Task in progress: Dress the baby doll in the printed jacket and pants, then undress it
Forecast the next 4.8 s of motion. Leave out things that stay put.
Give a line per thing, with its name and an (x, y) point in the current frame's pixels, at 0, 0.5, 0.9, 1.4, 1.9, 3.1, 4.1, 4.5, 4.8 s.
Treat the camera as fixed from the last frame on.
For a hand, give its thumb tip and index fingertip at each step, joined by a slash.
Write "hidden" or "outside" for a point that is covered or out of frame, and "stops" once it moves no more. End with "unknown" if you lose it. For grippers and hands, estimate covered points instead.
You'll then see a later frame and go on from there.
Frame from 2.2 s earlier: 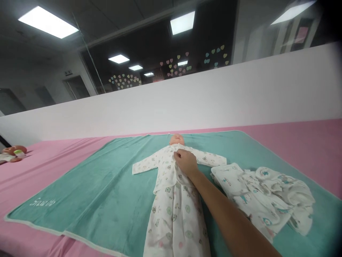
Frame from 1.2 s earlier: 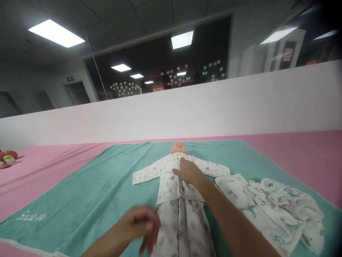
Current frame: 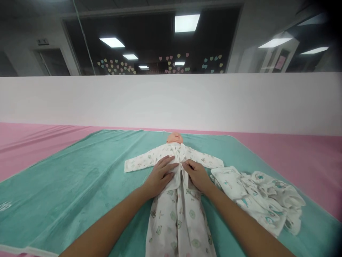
printed baby jacket: (178, 161) (175, 160) (178, 158) (176, 159) (178, 158) (176, 158) (197, 162) (202, 163) (149, 169)
left hand: (172, 172)/(179, 164) (172, 173)/(179, 164) (170, 175)/(180, 165) (169, 175)/(179, 165) (169, 175)/(179, 166) (174, 173)/(177, 163) (164, 165)/(162, 168) (133, 161)/(137, 156) (149, 161)/(147, 152)
right hand: (184, 163)/(188, 172) (182, 164)/(184, 171) (183, 164)/(185, 171) (184, 169)/(186, 173) (185, 167)/(186, 172) (182, 164)/(180, 168) (210, 155)/(207, 159) unknown

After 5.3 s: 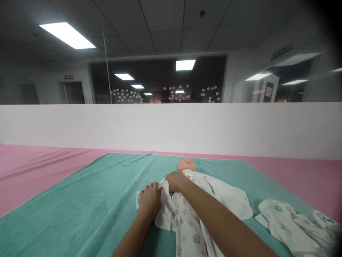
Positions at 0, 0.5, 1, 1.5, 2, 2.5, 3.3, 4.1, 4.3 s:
printed baby jacket: (165, 203) (167, 207) (165, 211) (168, 212) (238, 205) (237, 199) (227, 200) (230, 207) (231, 209)
baby doll: (186, 167) (196, 167) (192, 167) (190, 167) (197, 167) (193, 166) (176, 164) (180, 168) (182, 168)
left hand: (159, 188)/(158, 189) (151, 187)/(151, 193) (146, 182)/(148, 185) (157, 187)/(159, 192) (207, 189)/(209, 182) (216, 189)/(215, 180) (196, 177)/(194, 172) (203, 189)/(204, 183) (205, 180)/(204, 176)
right hand: (170, 192)/(169, 183) (177, 183)/(178, 174) (172, 190)/(173, 180) (194, 174)/(190, 174) (228, 188)/(224, 183) (242, 186)/(243, 192) (257, 185)/(255, 189) (240, 183)/(237, 184) (229, 185)/(225, 181)

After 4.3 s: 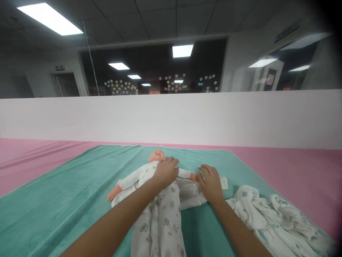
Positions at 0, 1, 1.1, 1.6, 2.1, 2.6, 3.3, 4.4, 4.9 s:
printed baby pants: (162, 218) (158, 221) (160, 222) (159, 225) (159, 224) (159, 226) stops
left hand: (176, 169)/(177, 165) (150, 185)/(144, 173) (151, 187)/(146, 173) (149, 185)/(148, 173) (149, 186)/(148, 173) (150, 189)/(148, 172) (136, 175)/(133, 184) (134, 175)/(129, 186) (146, 182)/(146, 181)
right hand: (199, 173)/(197, 170) (173, 187)/(174, 173) (175, 184)/(176, 172) (176, 181)/(174, 174) (175, 184)/(177, 171) (174, 187)/(176, 174) (177, 183)/(183, 192) (177, 182)/(185, 190) (190, 174)/(196, 186)

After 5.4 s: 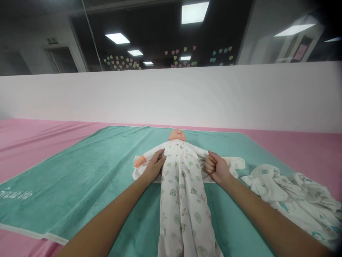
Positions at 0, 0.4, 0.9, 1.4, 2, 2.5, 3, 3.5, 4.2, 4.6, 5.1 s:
printed baby pants: (183, 196) (184, 196) (183, 196) (184, 203) (185, 203) stops
left hand: (166, 157)/(166, 150) (170, 162)/(165, 148) (171, 162)/(164, 148) (173, 163)/(167, 163) (169, 166)/(166, 168) (175, 171)/(168, 164) (177, 168)/(167, 170) (174, 163)/(165, 167) stops
right hand: (209, 151)/(216, 162) (205, 153)/(207, 162) (194, 159)/(194, 150) (194, 161)/(194, 159) (195, 163)/(193, 160) (195, 162)/(199, 167) (194, 161)/(191, 163) stops

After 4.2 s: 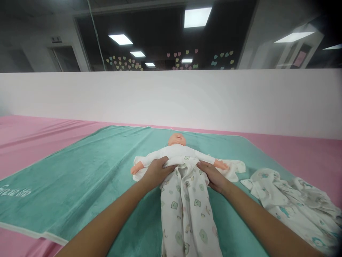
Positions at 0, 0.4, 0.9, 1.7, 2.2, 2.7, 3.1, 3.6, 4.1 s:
printed baby pants: (186, 207) (187, 208) (186, 208) (187, 208) (185, 210) (186, 214) (187, 210) (186, 210) (187, 215)
left hand: (176, 164)/(164, 169) (176, 164)/(164, 169) (176, 164)/(164, 169) (176, 164)/(164, 170) (174, 173)/(165, 171) (169, 185)/(159, 179) (172, 167)/(168, 169) (171, 170)/(162, 171) (169, 195)/(174, 181)
right hand: (197, 164)/(191, 164) (197, 164)/(192, 164) (197, 164)/(193, 165) (197, 164)/(192, 163) (199, 171)/(191, 167) (194, 184)/(188, 177) (194, 172)/(193, 171) (193, 172)/(188, 169) (202, 205)/(194, 173)

